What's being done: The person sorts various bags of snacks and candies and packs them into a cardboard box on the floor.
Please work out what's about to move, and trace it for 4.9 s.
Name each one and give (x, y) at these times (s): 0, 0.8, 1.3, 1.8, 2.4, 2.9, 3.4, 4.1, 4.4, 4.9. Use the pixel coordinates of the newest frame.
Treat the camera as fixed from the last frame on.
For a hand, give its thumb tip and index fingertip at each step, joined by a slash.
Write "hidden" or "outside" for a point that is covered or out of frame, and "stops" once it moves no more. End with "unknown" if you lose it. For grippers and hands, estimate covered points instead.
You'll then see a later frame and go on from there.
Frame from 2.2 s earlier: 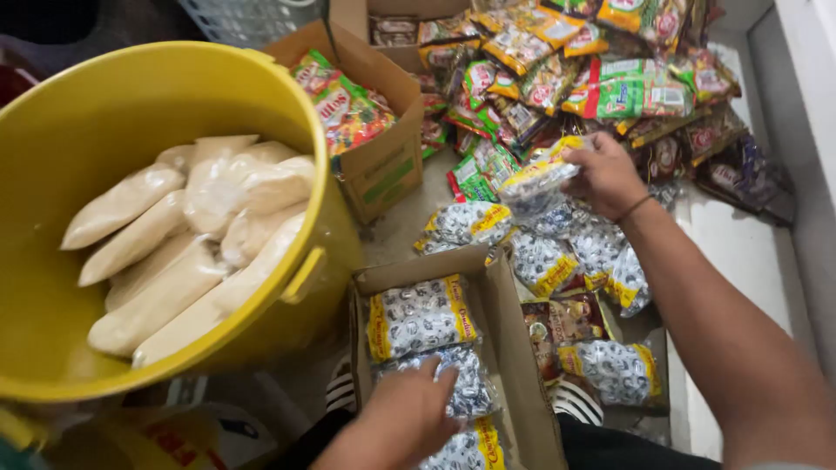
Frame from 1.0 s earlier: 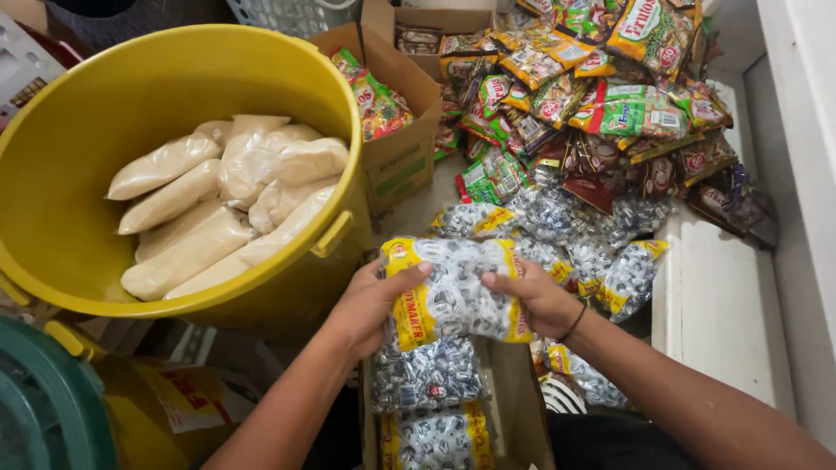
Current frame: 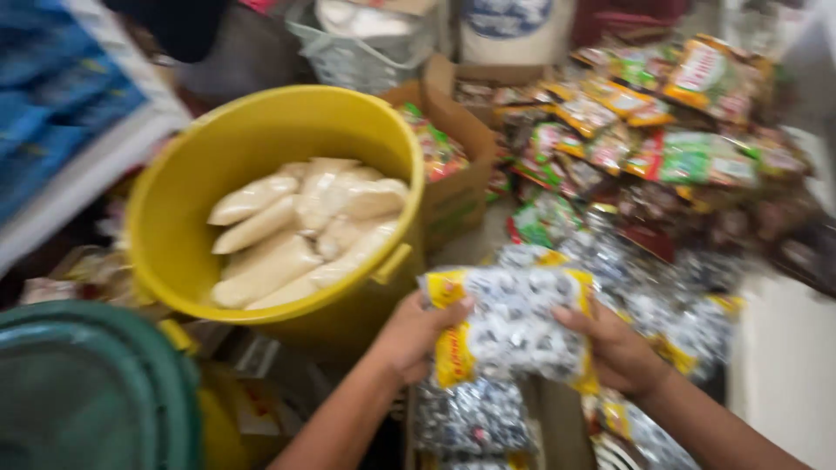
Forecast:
yellow-edged bag of white wrapped candies: (509, 324) (504, 334) (501, 334) (513, 331) (461, 344) (491, 347) (505, 315) (489, 363) (481, 424) (477, 450)
left hand: (468, 303)/(469, 292) (445, 275)/(480, 296) (443, 278)/(475, 295) (445, 283)/(474, 296) (462, 316)/(488, 326) (437, 262)/(506, 292) (463, 316)/(481, 290) (474, 354)/(463, 330) (466, 434)/(446, 409) (451, 437)/(448, 426)
right hand: (557, 314)/(531, 293) (544, 329)/(517, 312) (541, 324)/(518, 309) (549, 317)/(528, 300) (542, 343)/(526, 309) (556, 330)/(525, 298) (560, 304)/(534, 281) (509, 357)/(507, 341) (502, 428)/(511, 411) (501, 449)/(521, 436)

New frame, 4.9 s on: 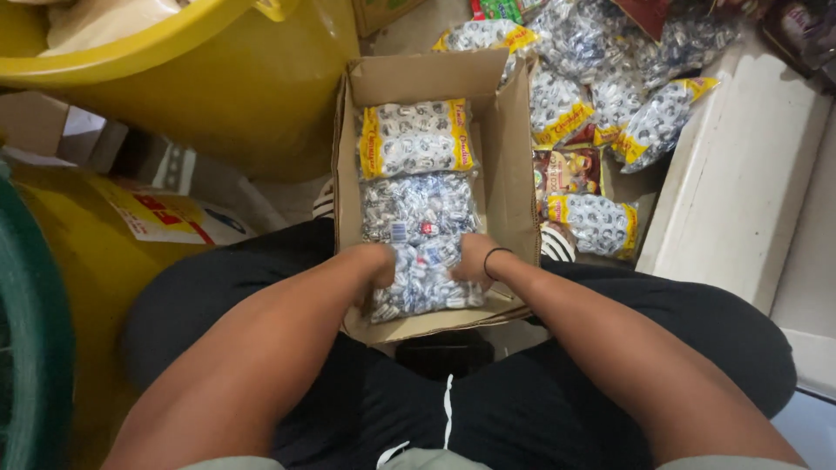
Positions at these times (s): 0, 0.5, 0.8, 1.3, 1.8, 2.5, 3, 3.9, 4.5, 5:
yellow-edged bag of white wrapped candies: (559, 108) (559, 108) (559, 108) (559, 108) (559, 108) (558, 119) (613, 72) (403, 12) outside (496, 63)
left hand: (399, 265)/(397, 255) (398, 293)/(399, 282) (389, 303)/(396, 286) (476, 262)/(483, 210) (419, 289)/(424, 221) (419, 274)/(424, 245) (451, 279)/(458, 213) (394, 4)/outside outside/(437, 2) (433, 93)/(453, 64)
right hand: (450, 276)/(470, 264) (462, 259)/(464, 254) (479, 276)/(475, 269) (512, 153)/(520, 139) (575, 151)/(597, 142) (575, 145)/(585, 150) (645, 54)/(640, 75) (570, 59)/(534, 74) outside (568, 86)/(547, 64)

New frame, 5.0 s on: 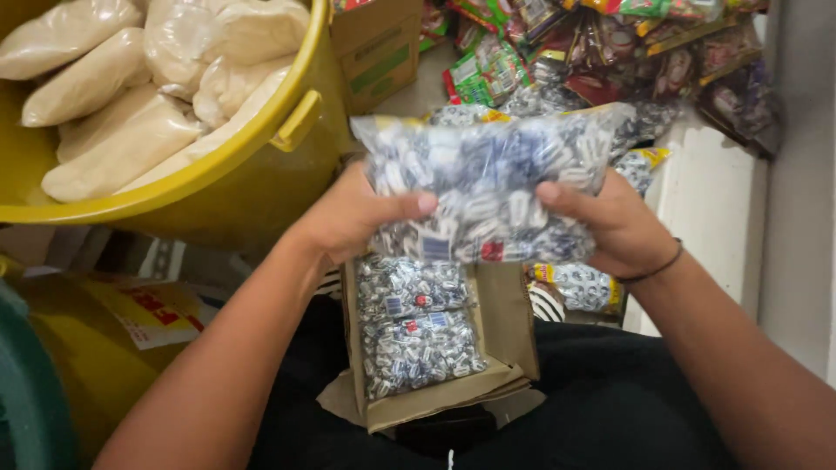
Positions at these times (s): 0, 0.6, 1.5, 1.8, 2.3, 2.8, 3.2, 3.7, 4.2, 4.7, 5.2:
yellow-edged bag of white wrapped candies: (486, 185) (477, 197) (415, 210) (418, 212) (408, 212) (406, 210) stops
yellow-edged bag of white wrapped candies: (636, 170) (636, 170) (636, 170) (636, 170) (636, 170) (636, 170) (636, 170) (636, 170) (636, 164) (627, 142) (507, 214)
left hand: (432, 206)/(442, 171) (429, 198)/(433, 179) (389, 213)/(380, 200) (390, 223)/(360, 196) (394, 246)/(397, 198) (384, 233)/(372, 215) (387, 256)/(392, 217) (398, 267)/(416, 218) (412, 273)/(417, 224) (501, 265)/(493, 187) (515, 260)/(491, 150)
right hand: (548, 190)/(525, 166) (528, 183)/(508, 184) (437, 206)/(437, 203) (441, 208)/(441, 199) (441, 225)/(456, 174) (425, 257)/(418, 199) (465, 206)/(462, 189) (584, 226)/(592, 243) (614, 188)/(608, 207) (690, 96)/(665, 129) (568, 125)/(537, 160)

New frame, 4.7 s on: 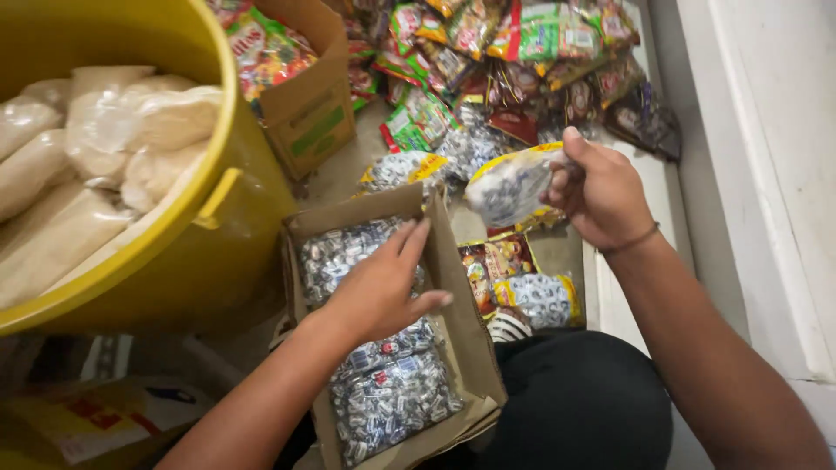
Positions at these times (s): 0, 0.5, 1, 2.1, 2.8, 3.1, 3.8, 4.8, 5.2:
yellow-edged bag of white wrapped candies: (519, 183) (397, 269) (391, 223) (392, 226) (420, 267) (412, 269) (387, 296) (387, 318) (381, 309)
left hand: (441, 303)/(424, 230) (441, 301)/(401, 205) (357, 215)/(370, 190) (286, 175)/(387, 197) (374, 238)/(404, 229) (371, 232)/(401, 216) (373, 284)/(365, 275) (354, 324)/(340, 302) (365, 353)/(362, 316)
right hand: (576, 132)/(562, 161) (462, 176)/(442, 209) (450, 215)/(451, 182) (475, 169)/(426, 179) (470, 249)/(447, 221) (475, 240)/(446, 218) (412, 281)/(411, 268) (411, 295)/(407, 265) (430, 331)/(419, 305)

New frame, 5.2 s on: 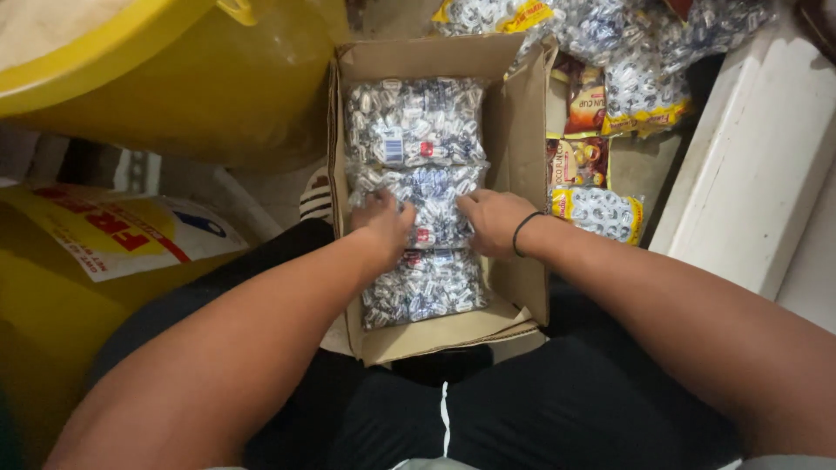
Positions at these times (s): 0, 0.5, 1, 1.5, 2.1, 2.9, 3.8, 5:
yellow-edged bag of white wrapped candies: (425, 206) (421, 203) (414, 207) (416, 210) (410, 216) stops
yellow-edged bag of white wrapped candies: (645, 99) (645, 99) (645, 99) (645, 99) (645, 99) (629, 130) (679, 64) outside
left hand: (396, 249)/(400, 208) (406, 259)/(414, 241) (417, 257)/(443, 227) (412, 262)/(449, 216) (427, 255)/(456, 208) (412, 247)/(451, 216) (532, 215)/(572, 14) (533, 18)/outside
right hand: (474, 244)/(468, 212) (474, 218)/(477, 203) (477, 220)/(478, 201) (480, 234)/(462, 200) (595, 102)/(597, 89) (621, 135)/(606, 150) (716, 35)/(664, 50) (693, 66)/outside

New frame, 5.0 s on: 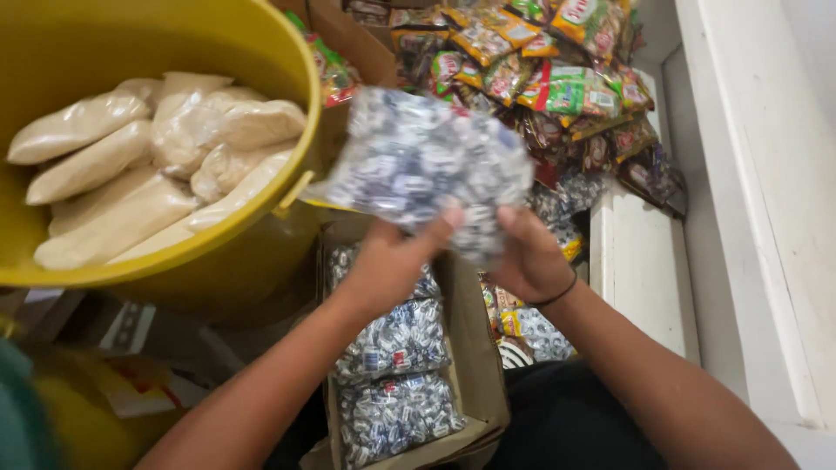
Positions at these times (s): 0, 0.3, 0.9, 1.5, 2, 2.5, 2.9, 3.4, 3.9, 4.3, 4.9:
yellow-edged bag of white wrapped candies: (425, 170) (428, 214) (448, 215) (442, 229) (408, 308) (392, 379) (385, 388) (394, 386) (404, 395) (407, 401) (407, 401)
left hand: (435, 202)/(432, 180) (343, 173)/(414, 189) (395, 228)/(402, 211) (387, 205)/(414, 212) (397, 299)/(369, 287) (368, 395)/(349, 363) (352, 391)/(348, 377) (372, 429)/(367, 400) (380, 430)/(376, 402) (426, 395)/(420, 365) (404, 386)/(400, 376)
right hand: (506, 213)/(468, 180) (525, 202)/(490, 180) (500, 224)/(481, 206) (520, 211)/(482, 198) (441, 304)/(438, 291) (422, 384)/(428, 377) (426, 393)/(437, 375) (421, 377)/(417, 365) (418, 387)/(419, 373) (456, 280)/(473, 270) (528, 333)/(540, 317)

